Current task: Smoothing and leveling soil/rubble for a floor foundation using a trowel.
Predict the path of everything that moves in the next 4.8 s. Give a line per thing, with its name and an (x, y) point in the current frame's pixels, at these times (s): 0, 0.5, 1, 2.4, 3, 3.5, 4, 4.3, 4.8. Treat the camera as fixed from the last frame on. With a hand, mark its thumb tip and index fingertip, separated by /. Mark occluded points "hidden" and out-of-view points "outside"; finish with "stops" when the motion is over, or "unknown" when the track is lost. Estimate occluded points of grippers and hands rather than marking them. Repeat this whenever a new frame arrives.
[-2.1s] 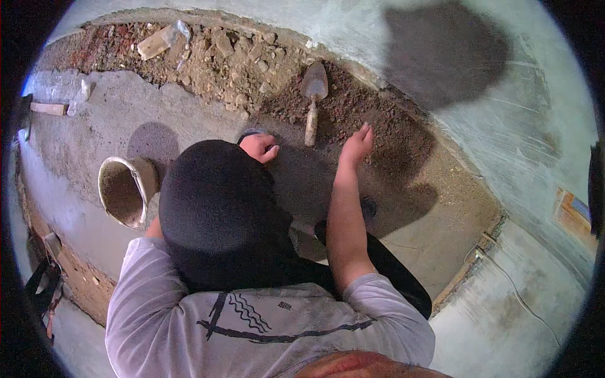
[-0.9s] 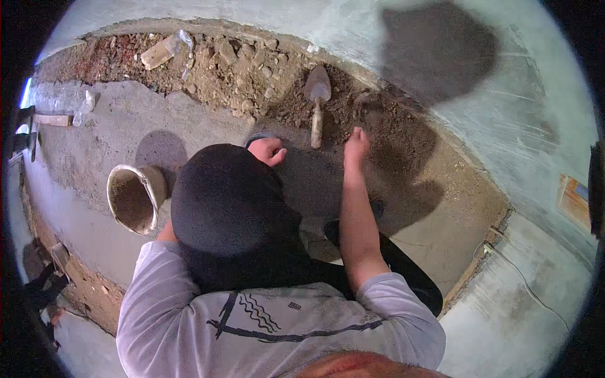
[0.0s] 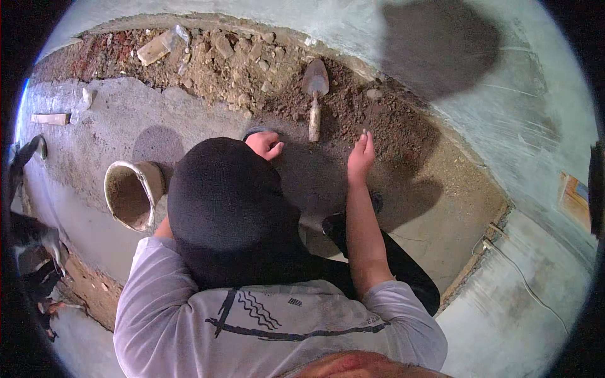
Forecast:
small hammer with orange handle: (370, 113) (367, 130) (371, 128) (335, 133) (350, 136) (354, 146) (340, 131) (352, 142) (396, 122)
left hand: (282, 147)/(273, 144) (283, 146)/(274, 144) (283, 147)/(274, 145) (283, 147)/(274, 145) (282, 146)/(275, 145) (284, 143)/(274, 142) (275, 137)/(270, 136) (265, 141)/(263, 141) (183, 47)/(176, 56)
right hand: (364, 136)/(365, 132) (359, 144)/(361, 143) (365, 138)/(366, 139) (336, 148)/(338, 147) (350, 157)/(352, 153) (350, 161)/(353, 158) (343, 143)/(344, 142) (346, 144)/(346, 142) (386, 136)/(387, 138)

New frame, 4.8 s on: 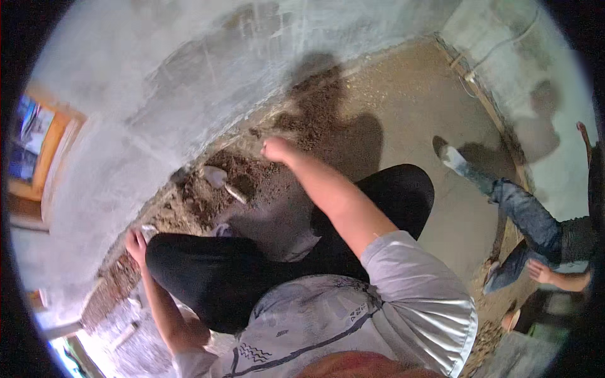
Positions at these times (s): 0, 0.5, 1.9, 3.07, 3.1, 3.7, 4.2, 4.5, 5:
small hammer with orange handle: (258, 142) (282, 111) (318, 135) (293, 134) (295, 133) (264, 149) (250, 169) (254, 169) (254, 178)
left hand: (142, 229)/(145, 234) (148, 174)/(145, 176) (210, 215)/(205, 202) (214, 198)/(209, 187) (214, 198)/(209, 187) (226, 220)/(225, 216) (227, 226)/(225, 221) (230, 243)/(228, 236) (233, 240)/(233, 237)
right hand: (264, 154)/(270, 153) (294, 108)/(301, 102) (323, 147)/(327, 143) (297, 148)/(300, 145) (298, 144)/(302, 141) (273, 159)/(279, 155) (266, 180)/(270, 170) (267, 181)/(271, 171) (249, 200)/(253, 189)

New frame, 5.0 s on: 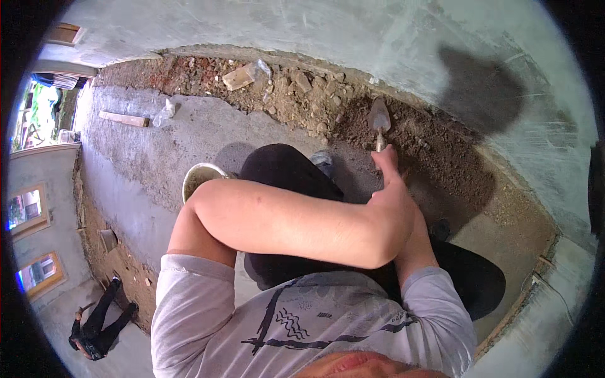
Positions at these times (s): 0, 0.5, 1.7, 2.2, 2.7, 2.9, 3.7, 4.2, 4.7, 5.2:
trowel with wooden handle: (380, 129) (401, 134) (397, 158) (394, 146) (370, 126) (406, 138) (410, 138) (382, 127) (384, 128) (432, 146)
left hand: (379, 228)/(377, 218) (368, 221)/(370, 215) (380, 254)/(379, 246) (384, 244)/(380, 235) (388, 239)/(385, 229) (386, 240)/(380, 232) (383, 241)/(380, 232) (384, 242)/(379, 234) (389, 241)/(384, 234) (383, 239)/(376, 231)
right hand: (374, 153)/(385, 149) (385, 150)/(392, 151) (376, 161)/(393, 159) (367, 148)/(384, 146) (352, 141)/(369, 134) (380, 139)/(396, 141) (385, 140)/(400, 141) (363, 141)/(380, 135) (364, 142)/(380, 135) (411, 139)/(424, 144)

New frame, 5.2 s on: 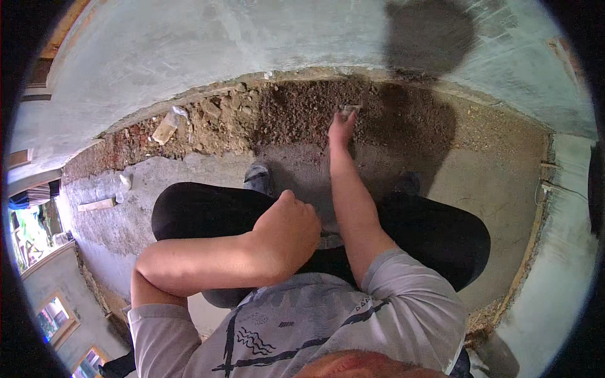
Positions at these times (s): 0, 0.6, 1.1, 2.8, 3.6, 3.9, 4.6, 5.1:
trowel with wooden handle: (358, 107) (300, 124) (399, 138) (358, 120) (390, 132) (397, 116) (355, 123) (323, 126)
small hammer with orange handle: (343, 136) (343, 136) (343, 136) (343, 136) (346, 128) (340, 113) (280, 118) (227, 142)
left hand: (302, 237)/(294, 231) (305, 235)/(298, 230) (313, 239)/(307, 234) (315, 171)/(306, 166) (341, 154)/(327, 141) (334, 126)/(326, 125) (235, 141)/(232, 129) (206, 146)/(201, 145)
right hand: (334, 111)/(353, 109) (294, 147)/(307, 132) (378, 139)/(393, 140) (346, 133)/(355, 126) (371, 138)/(384, 139) (383, 124)/(390, 123) (346, 130)/(351, 128) (308, 135)/(320, 128)

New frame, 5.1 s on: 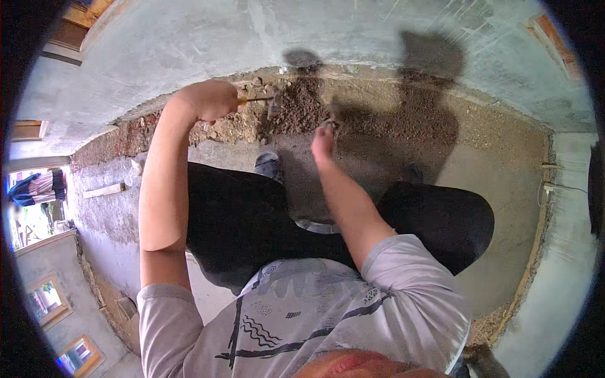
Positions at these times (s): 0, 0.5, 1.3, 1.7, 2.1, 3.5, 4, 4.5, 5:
trowel with wooden handle: (333, 121) (388, 116) (419, 114) (342, 120) (318, 121) (441, 125) (377, 111) (315, 121) (367, 114)
small hammer with orange handle: (253, 99) (235, 103) (245, 105) (244, 104) (251, 99) (278, 97) (267, 94) (257, 98) (263, 96)
left hand: (231, 110)/(225, 111) (205, 112)/(206, 112) (220, 113)/(219, 111) (223, 109)/(223, 106) (225, 104)/(223, 108) (255, 101)/(251, 100) (239, 99)/(236, 101) (238, 104)/(229, 101) (240, 100)/(240, 100)
right hand: (319, 128)/(330, 123) (376, 116)/(386, 121) (408, 115)/(414, 119) (331, 128)/(340, 124) (315, 129)/(307, 130) (428, 125)/(423, 127) (365, 126)/(381, 123) (316, 129)/(310, 130) (371, 126)/(363, 125)

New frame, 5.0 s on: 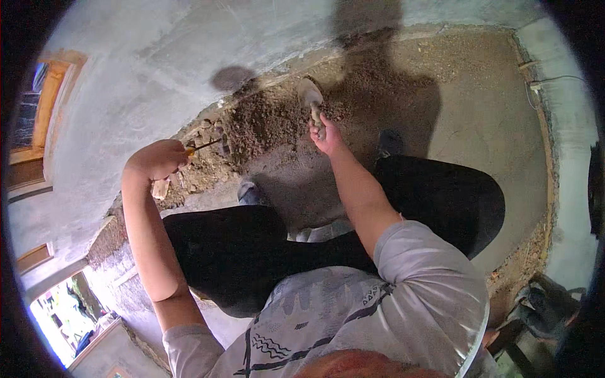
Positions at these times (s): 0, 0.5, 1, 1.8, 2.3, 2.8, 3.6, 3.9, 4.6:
trowel with wooden handle: (313, 104) (346, 80) (275, 133) (279, 133) (277, 129) (272, 122) (280, 123) (261, 136) (289, 105)
small hammer with orange handle: (202, 146) (208, 145) (195, 150) (198, 144) (192, 150) (193, 152) (192, 154) (181, 164) (185, 157)
left hand: (182, 164)/(183, 163) (185, 163)/(184, 163) (173, 170)/(176, 168) (171, 166)/(179, 163) (171, 170)/(170, 166) (176, 169)/(172, 169) (173, 175)/(171, 178) (166, 179)/(164, 181) (166, 172)/(165, 172)
right hand: (322, 113)/(314, 116) (342, 90)/(341, 94) (275, 143)/(273, 148) (288, 137)/(286, 143) (277, 141)/(279, 149) (283, 124)/(280, 132) (282, 132)/(284, 140) (265, 139)/(266, 147) (306, 116)/(299, 123)

